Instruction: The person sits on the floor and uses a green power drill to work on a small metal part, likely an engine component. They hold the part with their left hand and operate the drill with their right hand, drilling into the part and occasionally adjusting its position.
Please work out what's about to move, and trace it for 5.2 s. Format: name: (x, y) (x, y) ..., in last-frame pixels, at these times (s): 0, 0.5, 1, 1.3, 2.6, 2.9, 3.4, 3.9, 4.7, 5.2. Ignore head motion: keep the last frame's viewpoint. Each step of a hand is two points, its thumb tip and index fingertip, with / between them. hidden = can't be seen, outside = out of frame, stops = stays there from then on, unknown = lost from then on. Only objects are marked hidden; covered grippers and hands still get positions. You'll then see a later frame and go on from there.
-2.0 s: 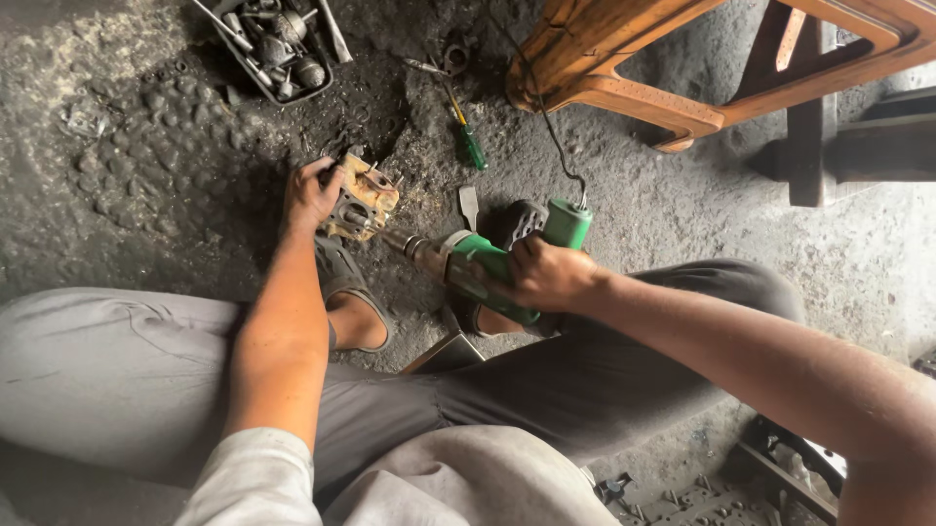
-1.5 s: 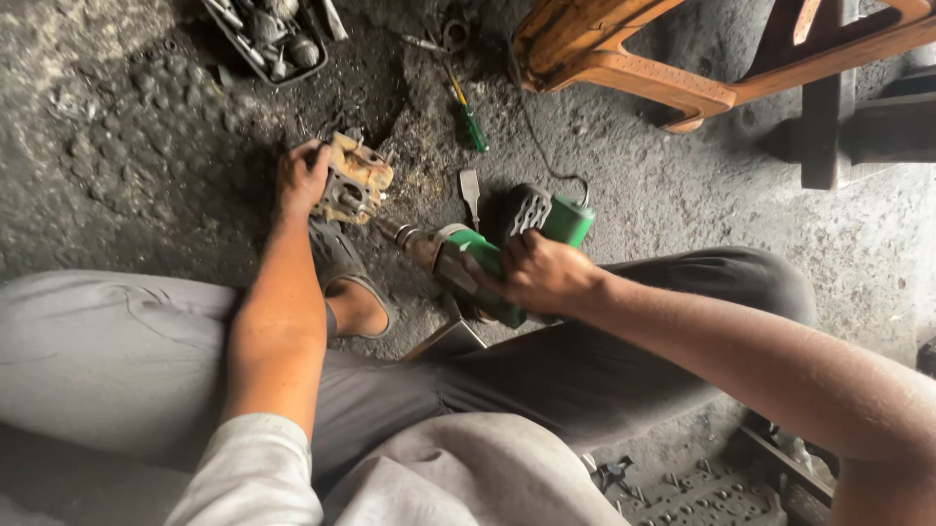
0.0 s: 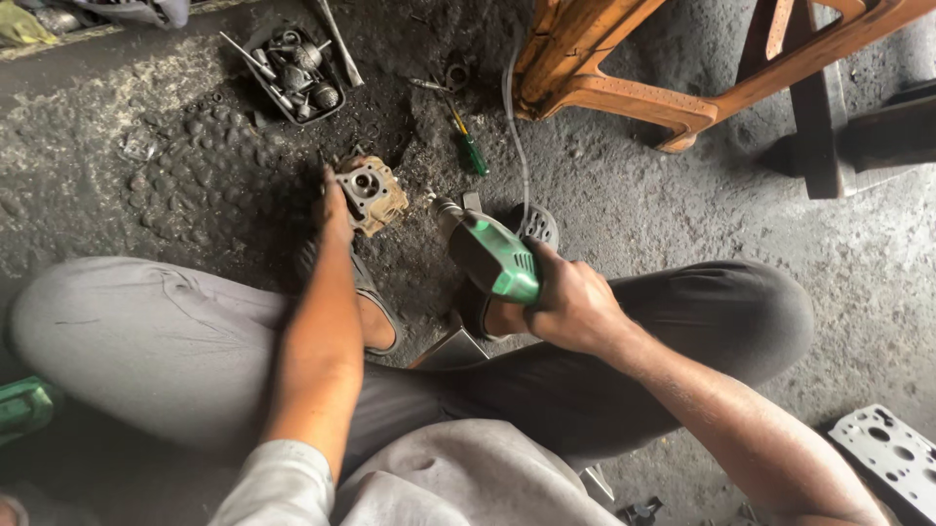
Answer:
green power drill: (491, 256) (476, 249) (400, 275) (358, 282) (431, 187) (408, 204) (395, 290) (399, 305) (357, 292) (258, 134)
small metal cylinder head: (369, 194) (354, 209) (343, 203) (338, 204) (337, 209) (341, 210) (347, 206) (349, 201) (338, 209) (330, 217)
grinding bit with thick head: (429, 194) (357, 204) (305, 197) (279, 195) (317, 209) (311, 205) (319, 197) (329, 190) (296, 209) (307, 201)
left hand: (324, 160)/(343, 193) (314, 166)/(310, 193) (297, 165)/(294, 202) (291, 169)/(287, 205) (298, 177)/(288, 211) (294, 186)/(297, 222) (296, 189)/(303, 219) (298, 184)/(303, 214) (293, 190)/(292, 218) (289, 187)/(291, 207)
right hand: (516, 307)/(531, 237) (516, 306)/(505, 231) (453, 309)/(424, 233) (415, 325)/(383, 240) (477, 222)/(466, 199) (466, 241)/(438, 196) (440, 317)/(400, 258) (443, 339)/(404, 282) (411, 334)/(373, 254) (285, 172)/(295, 153)

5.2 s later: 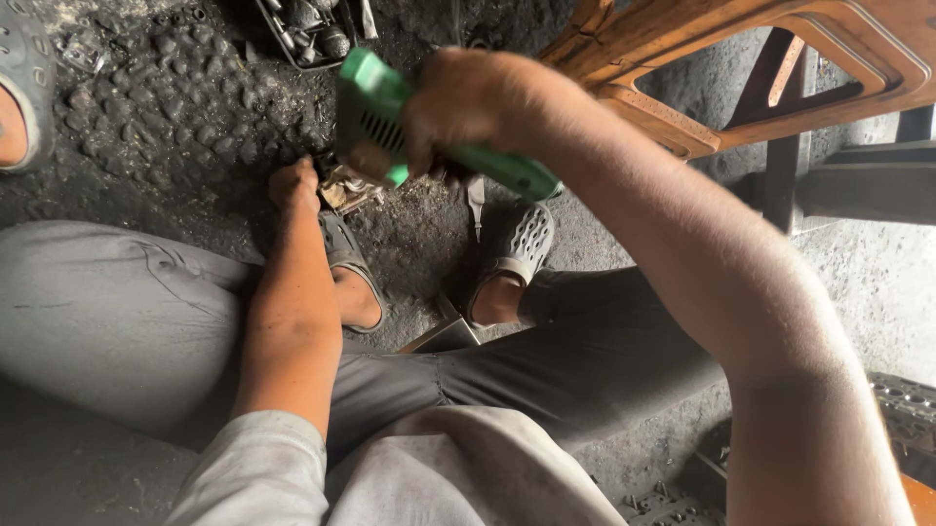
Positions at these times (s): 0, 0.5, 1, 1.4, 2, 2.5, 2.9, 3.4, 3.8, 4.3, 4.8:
green power drill: (383, 120) (480, 111) (504, 194) (525, 173) (496, 250) (508, 234) (503, 214) (520, 173) (503, 150) (448, 279) (432, 298)
small metal cylinder head: (348, 188) (351, 173) (363, 167) (367, 171) (368, 168) (366, 172) (371, 172) (370, 169) (368, 176) stops
grinding bit with thick head: (377, 185) (379, 177) (382, 170) (385, 174) (386, 175) (389, 179) (388, 179) (385, 173) (388, 179) (392, 190) (398, 201)
right hand: (414, 169)/(408, 144) (523, 138)/(500, 134) (548, 236)/(535, 187) (562, 209)/(551, 201) (536, 261)/(505, 232) (530, 260)/(507, 236) (566, 239)/(532, 198) (560, 210)/(541, 186) (565, 187)/(558, 166) (479, 313)/(452, 270) (479, 338)/(455, 273)

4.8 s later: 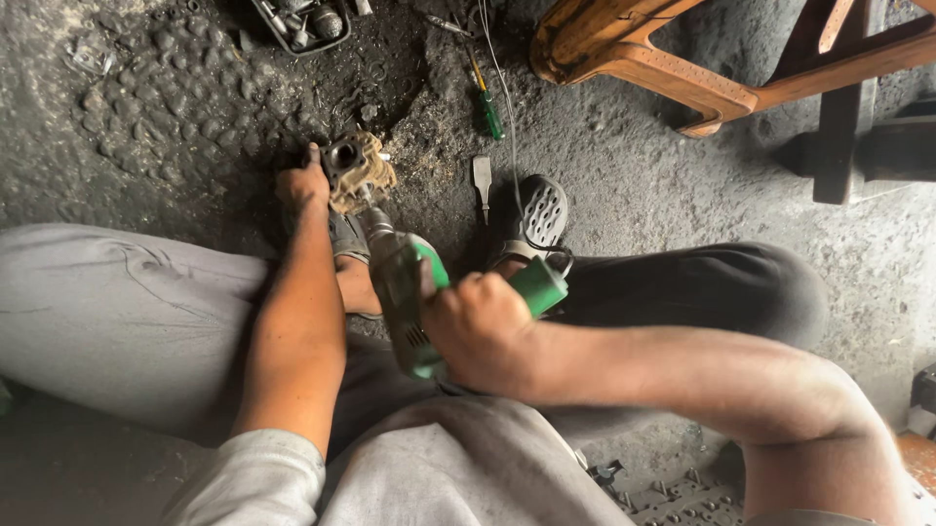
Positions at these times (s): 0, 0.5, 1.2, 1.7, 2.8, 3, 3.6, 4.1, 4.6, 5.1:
green power drill: (409, 297) (479, 208) (512, 192) (457, 286) (554, 284) (545, 286) (432, 220) (426, 192) (494, 264) (517, 269)
small metal cylinder head: (357, 171) (353, 169) (350, 168) (352, 168) (419, 165) stops
grinding bit with thick head: (367, 194) (366, 184) (373, 182) (367, 186) (528, 195) (511, 183) (320, 72) (315, 57) (460, 126) (500, 134)
left hand: (316, 137)/(293, 178) (313, 134)/(296, 175) (314, 136)/(301, 167) (314, 136)/(301, 172) (441, 189)/(464, 219) (519, 174)/(530, 199) (374, 100)/(372, 109) (353, 99)/(358, 109) (495, 155)/(492, 160) (539, 160)/(535, 170)
right hand: (461, 339)/(435, 269) (530, 252)/(502, 196) (555, 236)/(532, 198) (498, 315)/(457, 261) (598, 325)/(575, 263) (588, 325)/(563, 262) (472, 248)/(437, 212) (456, 230)/(420, 197) (522, 329)/(501, 252) (554, 331)/(542, 258)

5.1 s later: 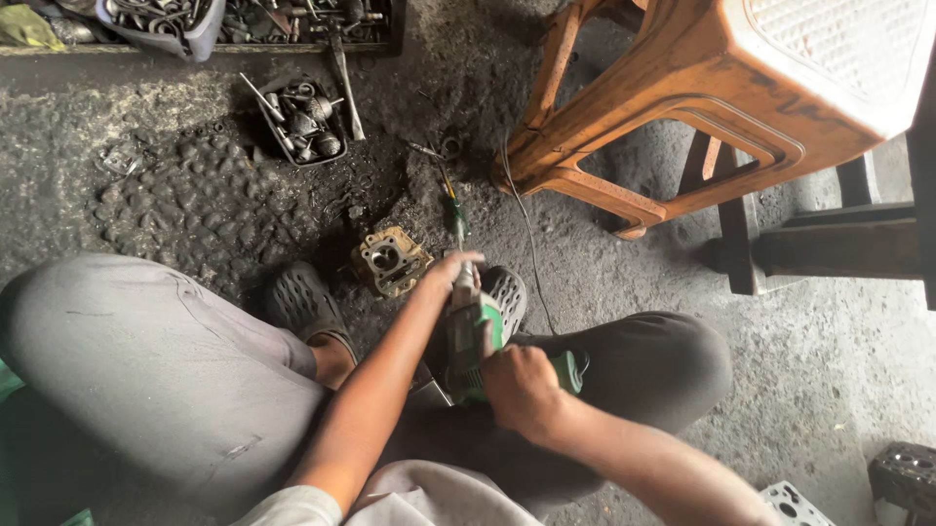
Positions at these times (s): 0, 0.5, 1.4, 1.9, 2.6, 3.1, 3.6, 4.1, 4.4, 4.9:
green power drill: (472, 339) (453, 275) (475, 316) (495, 318) (504, 302) (504, 291) (508, 301) (511, 311) (508, 320) (502, 314)
grinding bit with thick head: (459, 231) (341, 160) (431, 199) (417, 179) (314, 135) stops
slim metal grinding bit: (426, 150) (426, 150) (426, 150) (426, 150) (426, 150) (428, 148) (429, 180) (467, 244) (467, 250) (447, 239)
left hand: (492, 252)/(489, 261) (407, 188)/(403, 196) (439, 216)/(450, 227) (445, 190)/(448, 197) (395, 129)/(383, 126) (432, 128)/(433, 121) (446, 161)/(434, 159) (494, 241)/(495, 246) (495, 242)/(496, 250) (468, 240)/(475, 246)
right hand: (507, 396)/(494, 329) (500, 305)/(467, 262) (519, 360)/(497, 313) (528, 359)/(511, 307) (526, 348)/(504, 291) (519, 344)/(502, 290) (520, 362)/(501, 305) (529, 388)/(500, 320) (524, 383)/(497, 326) (513, 379)/(489, 315)

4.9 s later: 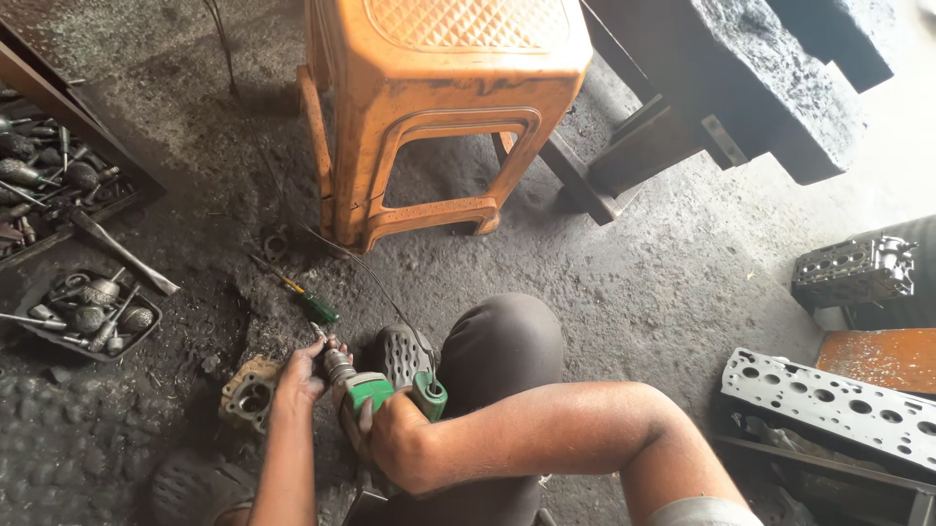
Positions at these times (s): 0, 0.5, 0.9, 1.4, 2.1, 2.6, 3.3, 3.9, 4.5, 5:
green power drill: (366, 402) (367, 404) (369, 401) (368, 399) (364, 402) (361, 402) (370, 399) (360, 430) (351, 457) (350, 385)
small metal cylinder head: (253, 393) (253, 393) (253, 393) (253, 393) (253, 393) (253, 393) (253, 393) (253, 393) (253, 389) (244, 366)
slim metal grinding bit: (319, 332) (326, 335) (325, 333) (325, 334) (312, 335) (302, 330) (300, 348) (299, 364) (293, 406) hidden
left hand: (325, 330)/(335, 331) (332, 322)/(342, 330) (335, 330)/(343, 334) (335, 331)/(343, 335) (325, 327)/(338, 328) (321, 327)/(328, 331) (333, 321)/(352, 327) (358, 350)/(364, 354) (251, 390)/(282, 379) (196, 376)/(211, 376)
right hand: (410, 460)/(352, 411) (408, 460)/(350, 421) (402, 454)/(361, 413) (397, 450)/(354, 412) (411, 453)/(361, 418) (396, 444)/(361, 409) (388, 444)/(354, 408) (404, 446)/(372, 418) (408, 446)/(365, 425) (404, 364)/(377, 354)

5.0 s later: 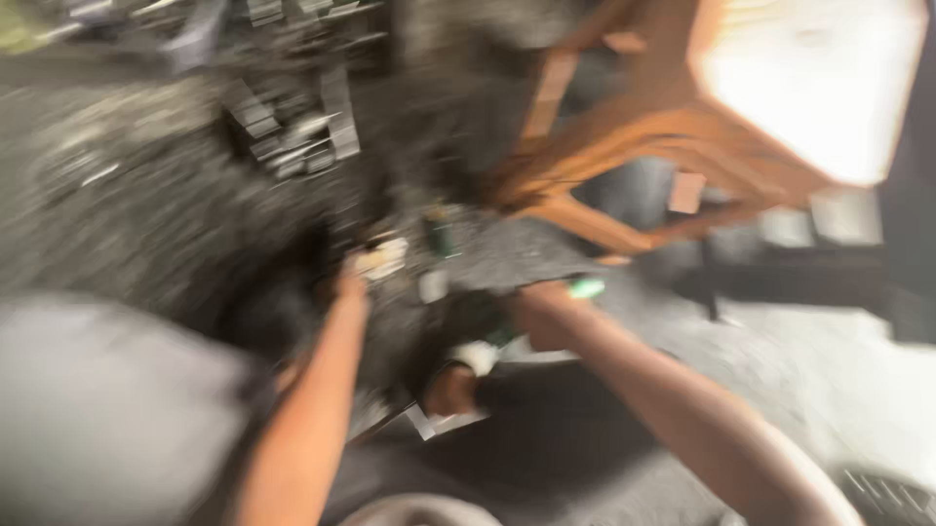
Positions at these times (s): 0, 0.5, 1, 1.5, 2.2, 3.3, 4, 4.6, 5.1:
green power drill: (480, 324) (483, 335) (484, 331) (481, 323) (487, 344) (472, 372) (464, 356) (455, 338) (446, 312)
small metal cylinder head: (380, 256) (370, 262) (359, 262) (378, 268) (375, 278) (368, 271) (360, 270) (350, 257) (352, 252)
slim metal grinding bit: hidden hidden hidden hidden hidden hidden (390, 277) (379, 253) (374, 243)
left hand: (352, 241)/(353, 248) (353, 233)/(366, 247) (356, 237)/(360, 258) (360, 239)/(358, 259) (338, 243)/(332, 258) (334, 253)/(326, 266) (317, 256)/(307, 268) (316, 245)/(302, 262) (317, 241)/(309, 267)
right hand: (536, 337)/(514, 315) (501, 367)/(480, 329) (501, 361)/(480, 326) (493, 356)/(476, 322) (512, 387)/(482, 356) (500, 404)/(481, 340) (522, 398)/(475, 325) (494, 356)/(450, 325) (488, 325)/(442, 298)

